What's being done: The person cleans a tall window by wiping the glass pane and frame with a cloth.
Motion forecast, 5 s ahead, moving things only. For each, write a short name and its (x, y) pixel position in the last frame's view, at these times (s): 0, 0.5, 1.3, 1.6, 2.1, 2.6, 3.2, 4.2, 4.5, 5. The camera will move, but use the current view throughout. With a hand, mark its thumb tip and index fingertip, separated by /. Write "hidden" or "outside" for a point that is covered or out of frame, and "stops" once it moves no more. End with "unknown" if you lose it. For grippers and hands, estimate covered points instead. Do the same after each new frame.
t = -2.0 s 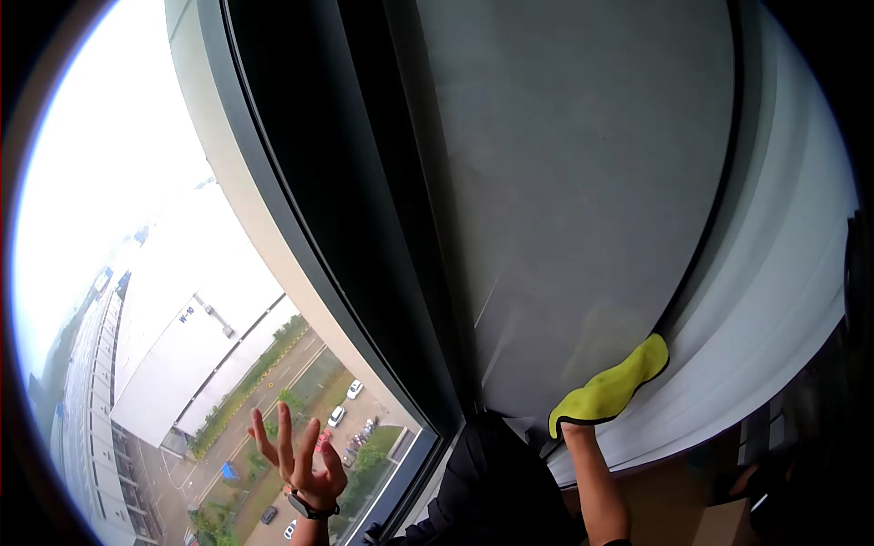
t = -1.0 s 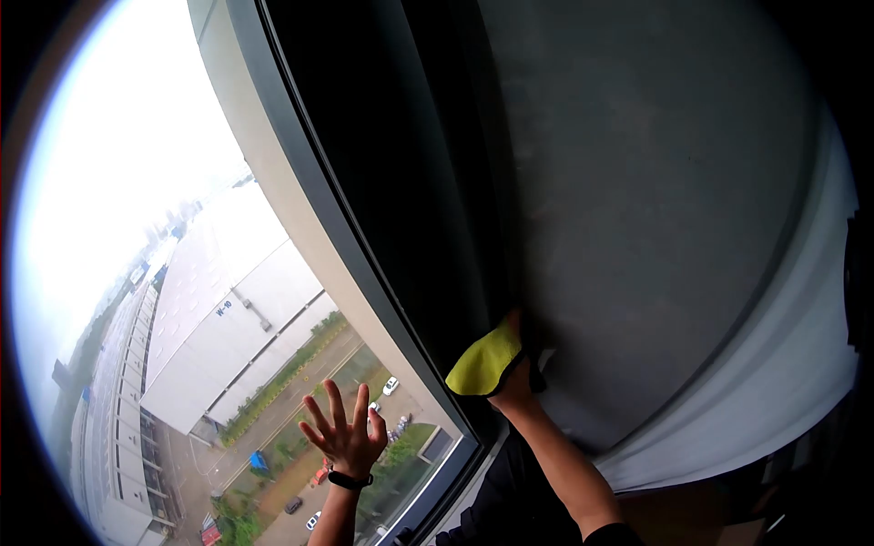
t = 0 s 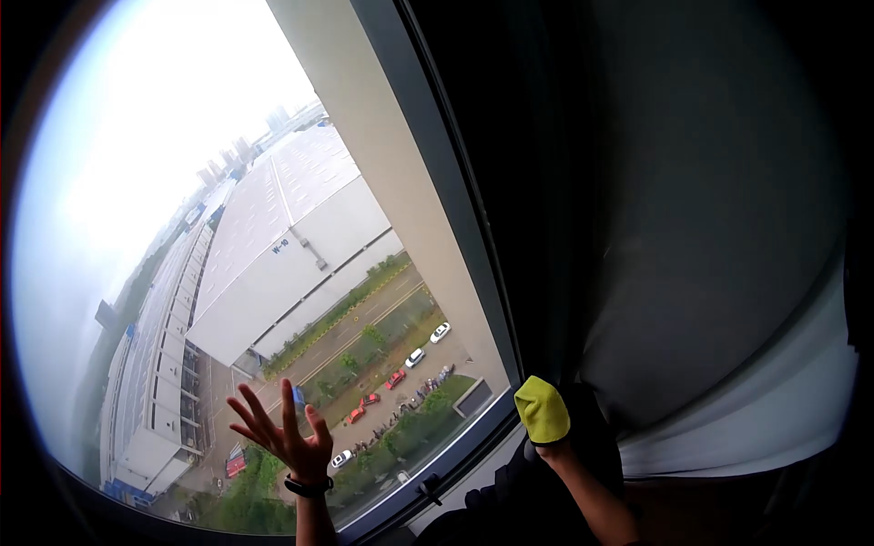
yellow and gray cleaning cloth: (542, 411) (439, 376) (471, 389) (481, 388) (488, 374) (496, 394) (490, 374) (489, 385) (498, 387) (492, 391)
left hand: (303, 411)/(287, 381) (286, 437)/(243, 422) (313, 458)/(255, 445) (308, 454)/(254, 443) (307, 456)/(243, 445) (316, 461)/(248, 455) (312, 448)/(254, 440) (324, 451)/(269, 443) (333, 461)/(275, 455) (343, 464)/(289, 458)
right hand: (525, 418)/(529, 392) (431, 373)/(438, 363) (450, 378)/(451, 369) (489, 363)/(461, 363) (488, 353)/(471, 342) (501, 368)/(480, 360) (487, 354)/(467, 350) (485, 361)/(466, 359) (500, 364)/(479, 362) (499, 367)/(472, 373)

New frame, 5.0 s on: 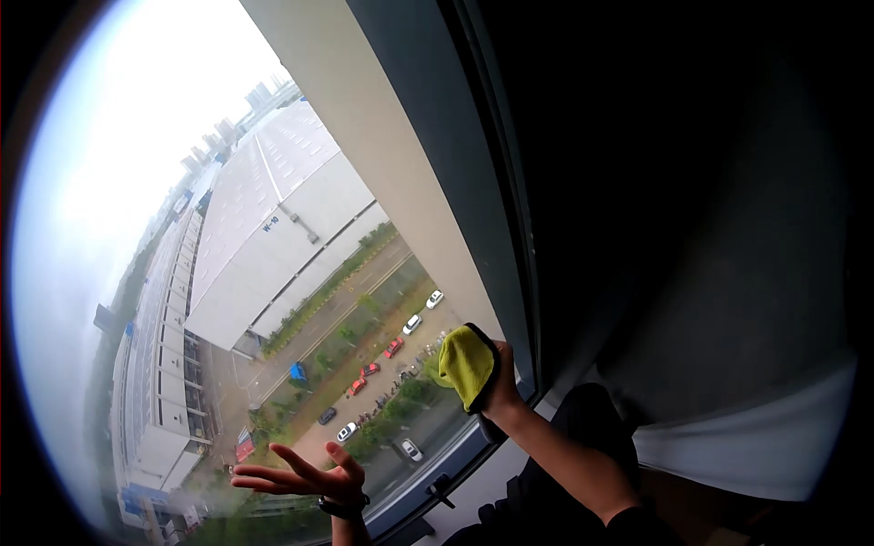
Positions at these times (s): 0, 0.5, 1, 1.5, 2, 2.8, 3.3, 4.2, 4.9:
yellow and gray cleaning cloth: (467, 364) (490, 420) (518, 415) (507, 413) (401, 337) (362, 352) (375, 357) (386, 389) (455, 328)
left hand: (324, 443)/(272, 440) (337, 428)/(280, 419) (419, 358)/(411, 306) (286, 393)/(245, 355) (253, 426)/(205, 408) (260, 421)/(202, 412) (265, 419)/(198, 418) (283, 418)/(208, 421) (296, 423)/(225, 422)
right hand: (473, 341)/(447, 347) (489, 399)/(472, 405) (544, 390)/(507, 389) (498, 391)/(485, 399) (395, 360)/(414, 319) (376, 385)/(383, 375) (388, 377)/(395, 370) (405, 402)/(411, 396) (443, 352)/(450, 350)

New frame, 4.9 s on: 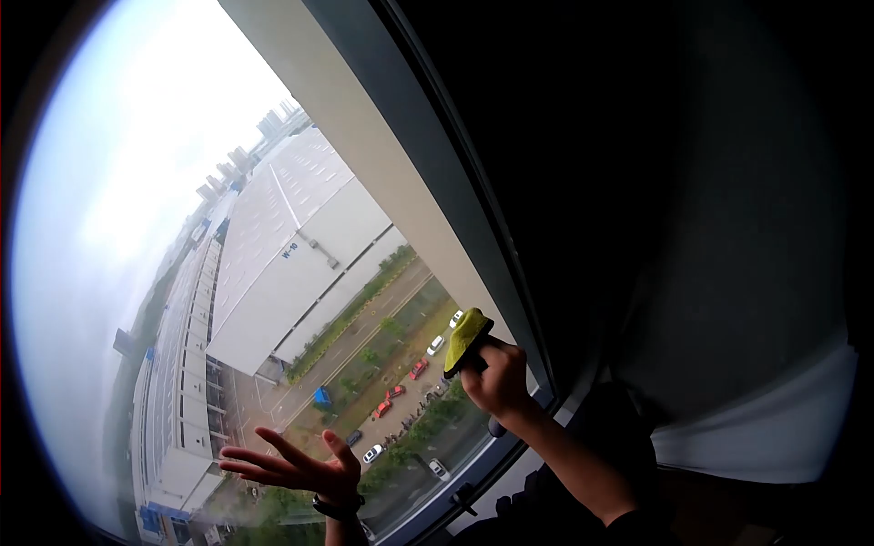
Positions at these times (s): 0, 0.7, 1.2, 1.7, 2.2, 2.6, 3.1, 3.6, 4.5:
yellow and gray cleaning cloth: (468, 340) (415, 414) (402, 414) (401, 424) (486, 454) (473, 462) (469, 466) (473, 456) (404, 388)
left hand: (323, 429)/(258, 426) (331, 440)/(273, 435) (337, 435)/(286, 426) (337, 433)/(290, 423) (349, 422)/(304, 419) (351, 415)/(297, 420) (425, 414)/(411, 389) (366, 426)/(338, 400) (304, 445)/(267, 436)
right hand: (458, 362)/(464, 360) (420, 423)/(427, 419) (407, 421)/(411, 416) (413, 430)/(417, 427) (487, 463)/(494, 454) (474, 473)/(480, 462) (469, 477)/(477, 461) (474, 466)/(479, 457) (394, 398)/(398, 394)

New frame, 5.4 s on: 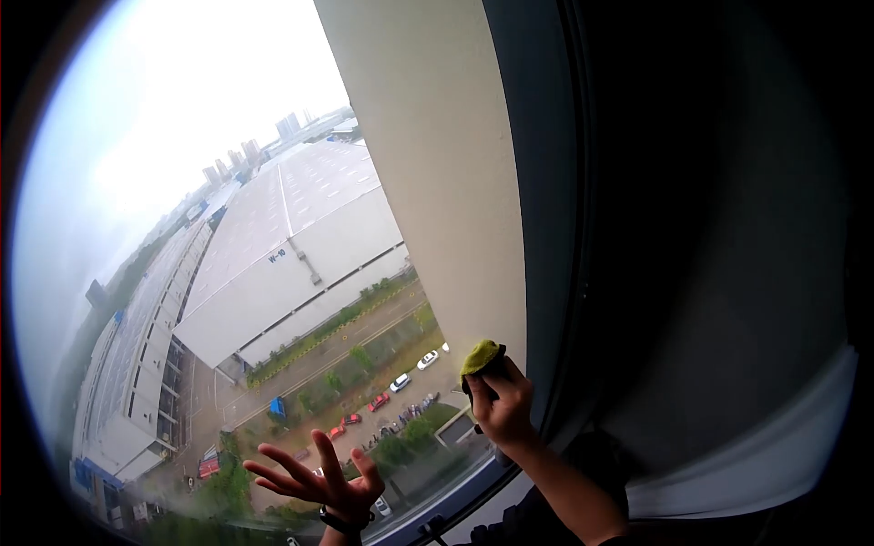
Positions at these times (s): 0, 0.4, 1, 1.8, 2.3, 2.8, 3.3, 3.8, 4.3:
yellow and gray cleaning cloth: (482, 362) (463, 387) (477, 401) (506, 445) (515, 434) (453, 353) (486, 372) (503, 412) (507, 445)
left hand: (350, 455)/(313, 428) (355, 482)/(317, 448) (345, 494)/(300, 474) (360, 422)/(325, 396) (318, 474)/(282, 451) (355, 473)/(293, 473) (362, 471)/(307, 471) (359, 429)/(305, 411) (509, 367)/(508, 319)
right hand: (470, 380)/(471, 377) (461, 405)/(459, 396) (469, 419)/(465, 410) (504, 455)/(505, 452) (505, 442)/(506, 440) (455, 372)/(459, 367) (487, 386)/(489, 375) (508, 399)/(513, 401) (508, 442)/(512, 440)

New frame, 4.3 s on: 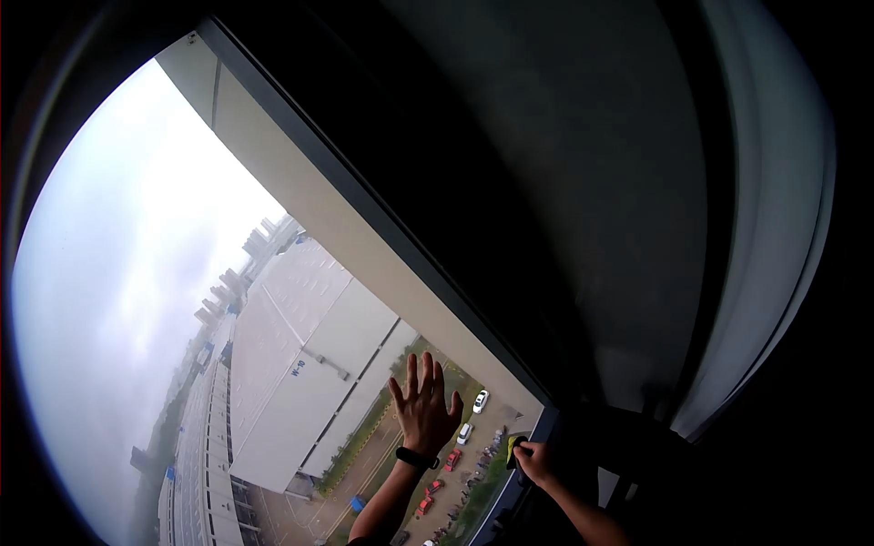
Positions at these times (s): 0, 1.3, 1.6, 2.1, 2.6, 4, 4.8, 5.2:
yellow and gray cleaning cloth: (515, 449) (441, 387) (432, 394) (436, 380) (467, 373) (453, 324) (458, 427) (485, 430)
left hand: (454, 397)/(437, 368) (375, 426)/(356, 397) (379, 427)/(365, 398) (381, 422)/(366, 394) (381, 411)/(368, 382) (410, 403)/(387, 380) (415, 409)/(400, 383) (430, 416)/(425, 387)
right hand: (513, 447)/(519, 444) (438, 416)/(441, 396) (424, 416)/(432, 403) (430, 399)/(435, 396) (461, 386)/(465, 387) (448, 346)/(448, 344) (464, 435)/(467, 433) (484, 437)/(485, 430)

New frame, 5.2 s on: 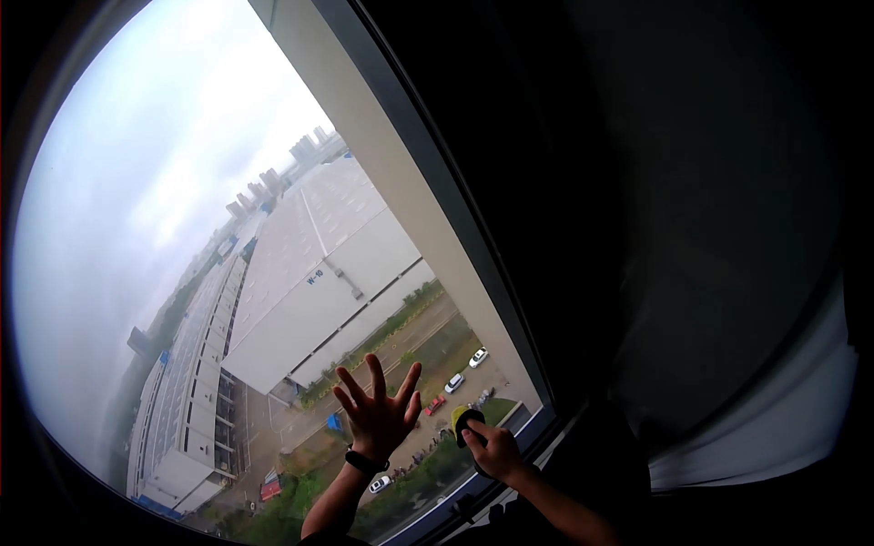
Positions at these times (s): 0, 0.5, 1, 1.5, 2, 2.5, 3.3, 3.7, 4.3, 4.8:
yellow and gray cleaning cloth: (467, 423) (463, 435) (472, 431) (465, 392) (409, 373) (380, 367) (403, 371) (385, 383) (479, 407) (472, 383)
left hand: (412, 394)/(416, 363) (435, 442)/(439, 421) (362, 415)/(360, 383) (337, 418)/(329, 384) (350, 419)/(346, 387) stops
right hand: (464, 432)/(467, 423) (459, 442)/(465, 433) (467, 438)/(471, 426) (457, 404)/(459, 406) (404, 391)/(409, 391) (375, 387)/(383, 384) (394, 393)/(400, 388) (382, 406)/(388, 402) (464, 422)/(474, 410) (462, 390)/(464, 396)

